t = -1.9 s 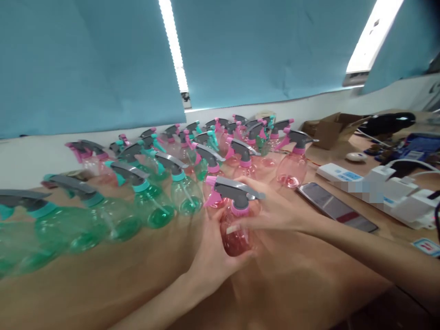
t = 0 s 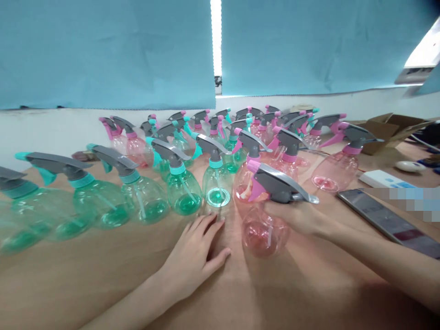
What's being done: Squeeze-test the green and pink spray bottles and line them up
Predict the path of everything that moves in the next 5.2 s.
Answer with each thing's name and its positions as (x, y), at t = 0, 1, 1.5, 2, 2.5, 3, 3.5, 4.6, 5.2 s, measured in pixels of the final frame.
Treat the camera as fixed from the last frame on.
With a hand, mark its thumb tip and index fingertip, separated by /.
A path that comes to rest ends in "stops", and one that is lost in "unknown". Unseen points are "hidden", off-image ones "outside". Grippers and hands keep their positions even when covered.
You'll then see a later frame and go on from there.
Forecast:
right hand: (266, 206)/(286, 204) (253, 205)/(258, 203) (255, 205)/(255, 201) (255, 207)/(255, 199) (256, 209)/(257, 208) (256, 208)/(253, 206) unknown

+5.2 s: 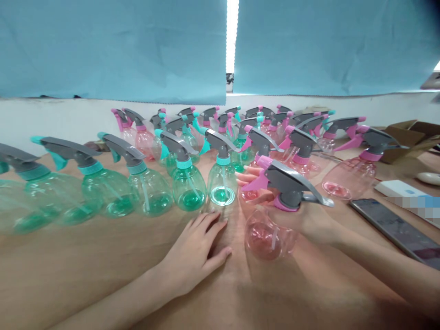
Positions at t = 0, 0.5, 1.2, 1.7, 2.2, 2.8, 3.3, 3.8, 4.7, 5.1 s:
right hand: (264, 211)/(259, 210) (263, 210)/(259, 207) (262, 206)/(267, 207) (265, 209)/(264, 208) (268, 209)/(279, 216) (266, 212)/(257, 206) (262, 210)/(260, 207) unknown

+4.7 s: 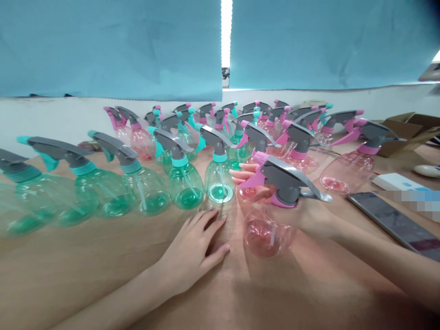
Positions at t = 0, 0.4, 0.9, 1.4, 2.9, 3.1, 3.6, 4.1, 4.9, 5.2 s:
right hand: (264, 209)/(259, 206) (260, 207)/(253, 203) (262, 210)/(255, 205) (267, 209)/(282, 213) (261, 204)/(259, 202) (262, 204)/(261, 203) (264, 204)/(263, 201) (269, 205)/(274, 204) (262, 204)/(265, 205) (256, 206)/(251, 181)

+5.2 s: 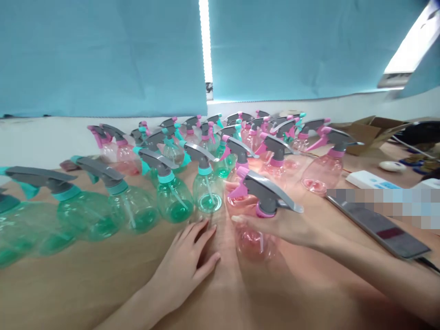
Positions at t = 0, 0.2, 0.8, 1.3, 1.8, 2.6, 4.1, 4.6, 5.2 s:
pink spray bottle with grey trigger head: (260, 223) (264, 222) (329, 196) (306, 170) (302, 163) (304, 168) stops
pink spray bottle with grey trigger head: (327, 168) (327, 168) (327, 168) (327, 168) (327, 168) (323, 161) (246, 262) (258, 224) (259, 214)
left hand: (216, 253)/(217, 229) (216, 250)/(216, 228) (258, 254)/(259, 231) (277, 235)/(279, 217) (285, 232)/(287, 214) (299, 231)/(300, 215) unknown
right hand: (240, 217)/(235, 193) (245, 222)/(241, 192) (326, 196)/(330, 194) (303, 167)/(309, 157) (306, 165)/(309, 153) (326, 147)/(326, 149) (221, 272)/(213, 232) (239, 210)/(226, 188) (248, 207)/(238, 203)

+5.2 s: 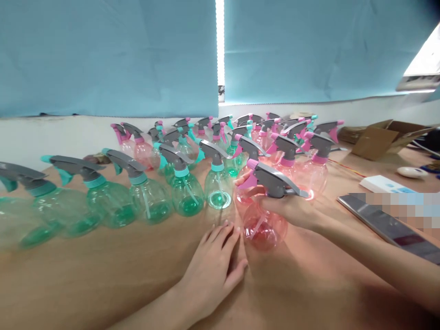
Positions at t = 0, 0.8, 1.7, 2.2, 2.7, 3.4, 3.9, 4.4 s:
right hand: (258, 201)/(248, 197) (267, 205)/(286, 199) (261, 204)/(238, 182) (260, 204)/(238, 186) (261, 206)/(239, 195) (267, 206)/(253, 202) (268, 208)/(292, 205) (265, 207)/(245, 197)

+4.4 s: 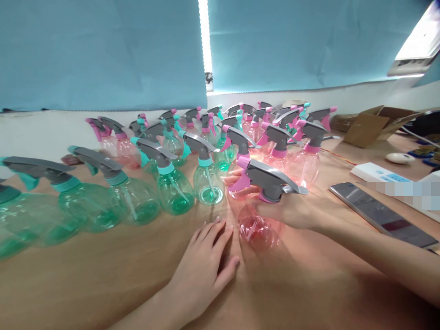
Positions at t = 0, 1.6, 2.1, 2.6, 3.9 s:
right hand: (255, 204)/(234, 194) (250, 203)/(262, 207) (259, 206)/(258, 205) (257, 206)/(248, 207) unknown

